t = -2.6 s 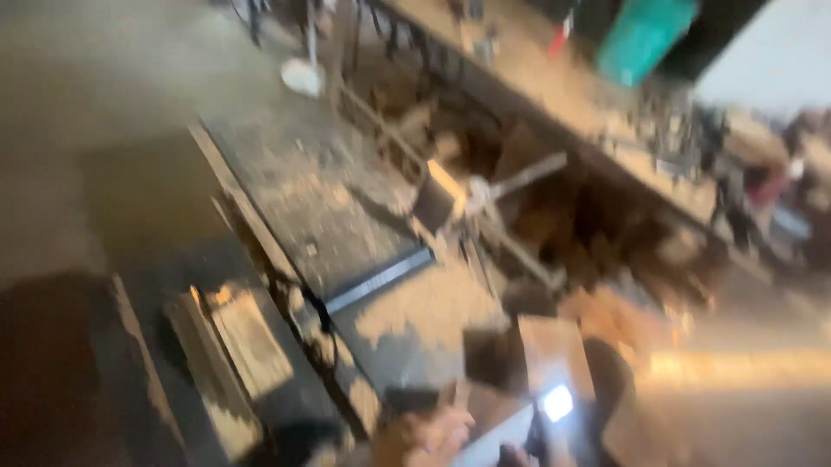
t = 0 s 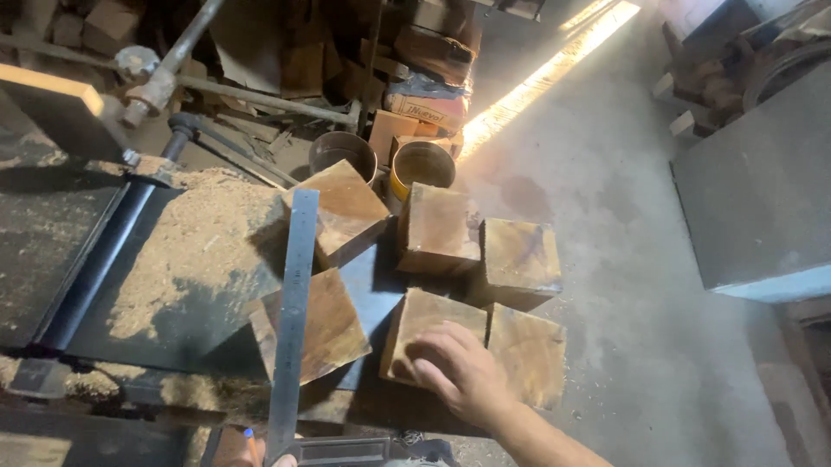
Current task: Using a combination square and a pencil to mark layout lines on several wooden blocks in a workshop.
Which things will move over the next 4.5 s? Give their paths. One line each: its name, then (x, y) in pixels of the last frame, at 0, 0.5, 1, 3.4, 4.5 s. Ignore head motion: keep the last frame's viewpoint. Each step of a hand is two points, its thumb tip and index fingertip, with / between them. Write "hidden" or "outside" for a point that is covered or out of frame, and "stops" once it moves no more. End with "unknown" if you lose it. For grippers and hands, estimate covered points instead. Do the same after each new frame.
metal try square: hidden hidden (446, 281) (545, 202) (497, 218)
pencil with blue cap: hidden hidden (417, 352) (613, 304) (524, 251)
right hand: (418, 361)/(416, 342) (509, 343)/(500, 340) (527, 333)/(488, 332) (560, 253)/(561, 260) (490, 199)/(478, 198)

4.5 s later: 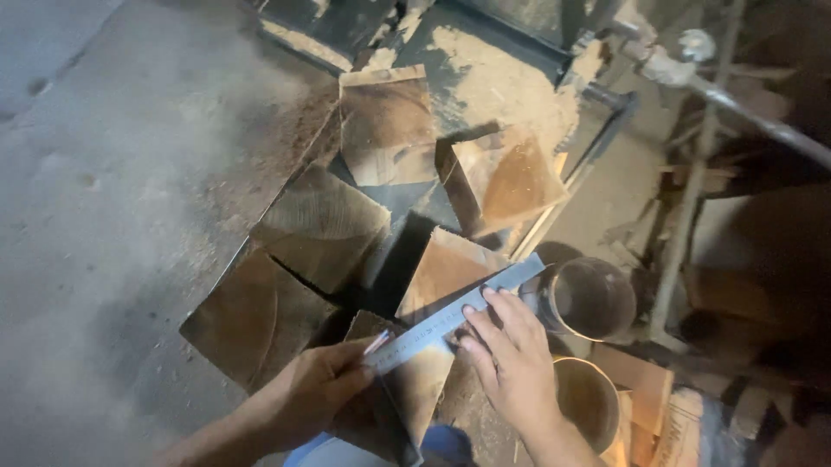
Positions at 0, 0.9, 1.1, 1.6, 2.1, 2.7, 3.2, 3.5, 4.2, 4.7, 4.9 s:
metal try square: (431, 330) (413, 316) (408, 314) (413, 311) stops
pencil with blue cap: (369, 348) (379, 399) (367, 387) (374, 384) (371, 387) (372, 377) (370, 373) (361, 365) (368, 372) (365, 368) (364, 365)
left hand: (369, 377)/(389, 375) (385, 437)/(373, 373) (369, 404)/(365, 361) (363, 389)/(363, 363) (360, 379)/(361, 364) (352, 381)/(374, 349) (357, 368)/(351, 347) (352, 348)/(347, 344) (357, 371)/(362, 350) (352, 368)/(358, 351) (354, 365)/(353, 351)
right hand: (467, 343)/(469, 311) (445, 317)/(455, 287) (444, 318)/(456, 291) (438, 309)/(450, 281) (437, 306)/(454, 280) (439, 309)/(456, 281) (444, 316)/(459, 287) (443, 318)/(458, 290) (443, 311)/(456, 287) stops

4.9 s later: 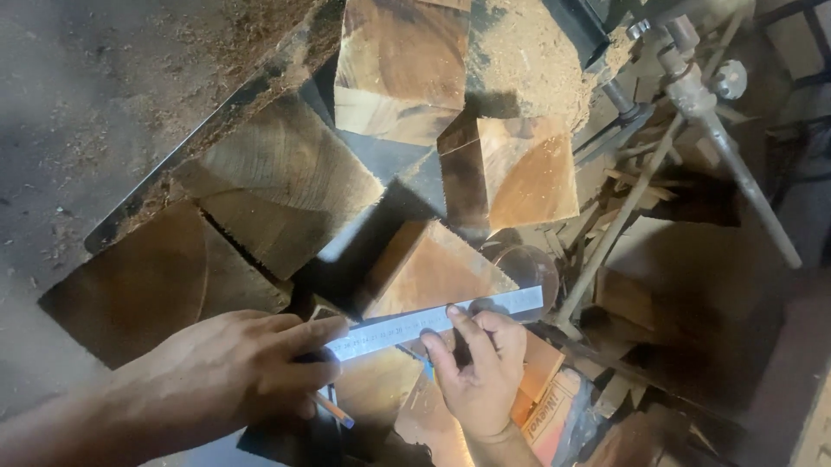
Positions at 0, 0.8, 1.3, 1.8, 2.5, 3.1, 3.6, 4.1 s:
metal try square: (400, 330) (432, 344) (461, 329) (467, 331) (469, 331) (461, 338) (418, 351) (399, 362)
pencil with blue cap: (328, 406) (419, 372) (479, 334) (484, 336) (485, 337) (455, 341) (368, 360) (332, 374)
left hand: (314, 404)/(316, 387) (374, 393)/(340, 392) (494, 340)/(467, 347) (497, 337)/(481, 340) (493, 343)/(476, 345) (478, 357)/(451, 362) (378, 401)/(344, 371) (333, 402)/(342, 356)
right hand: (426, 332)/(454, 313) (435, 344)/(468, 326) (444, 345)/(472, 339) (448, 344)/(475, 342) (453, 343)/(475, 344) (446, 345)/(476, 344) (440, 354)/(468, 336) outside/(347, 398)

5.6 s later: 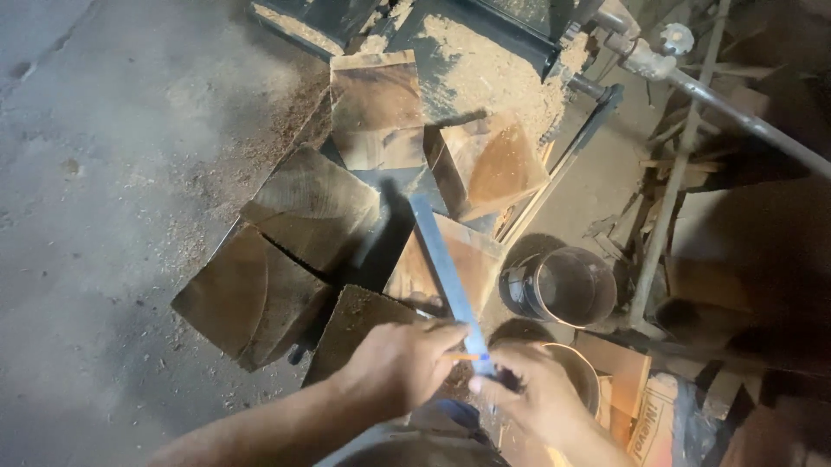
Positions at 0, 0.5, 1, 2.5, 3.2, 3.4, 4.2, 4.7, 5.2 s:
metal try square: (454, 296) (459, 283) (460, 282) (459, 279) (457, 279) (459, 285) (467, 297) stops
pencil with blue cap: (460, 357) (433, 278) (428, 281) (427, 281) (430, 279) (432, 279) (419, 239) (435, 248) (438, 266)
left hand: (454, 350)/(463, 340) (407, 275)/(440, 248) (390, 277)/(436, 246) (391, 282)/(434, 248) (395, 282)/(433, 250) (406, 285)/(433, 254) (450, 252)/(427, 268) (463, 259)/(442, 269) (466, 265)/(448, 278)
right hand: (473, 386)/(484, 384) (464, 347)/(476, 327) (469, 347)/(478, 321) (472, 350)/(479, 314) (468, 348)/(487, 325) (461, 302)/(467, 274) (458, 292)/(457, 264) stops

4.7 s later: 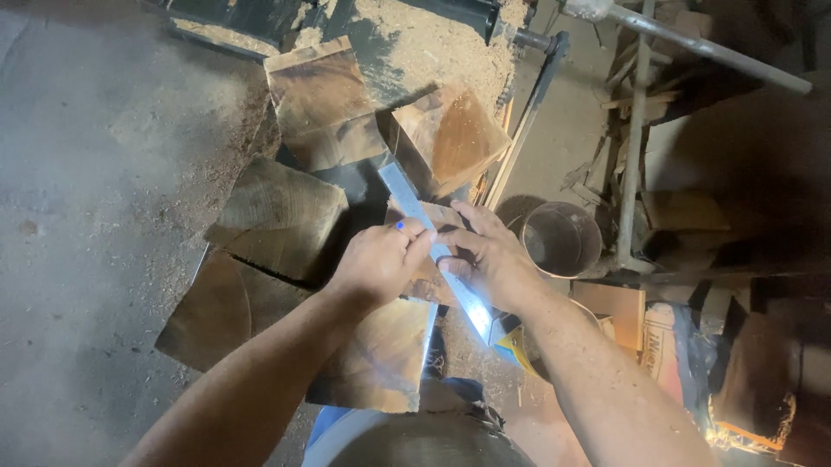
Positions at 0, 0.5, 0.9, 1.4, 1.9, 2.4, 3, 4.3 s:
metal try square: (451, 270) (450, 270) (450, 267) (456, 272) (466, 268) (453, 281) (457, 289) hidden
pencil with blue cap: (408, 231) (414, 248) (410, 237) (404, 284) (422, 328) (407, 376) (387, 373) hidden
left hand: (436, 236)/(419, 250) (441, 241)/(426, 257) (435, 234)/(420, 250) (435, 262)/(428, 252) (444, 347)/(444, 319) (431, 400)/(427, 370) (414, 396)/(412, 365) unknown
right hand: (440, 269)/(439, 242) (440, 266)/(436, 243) (440, 267)/(437, 240) (445, 268)/(438, 235) (454, 262)/(474, 194) (446, 272)/(479, 204) (447, 278)/(458, 217) (520, 108)/(557, 86)

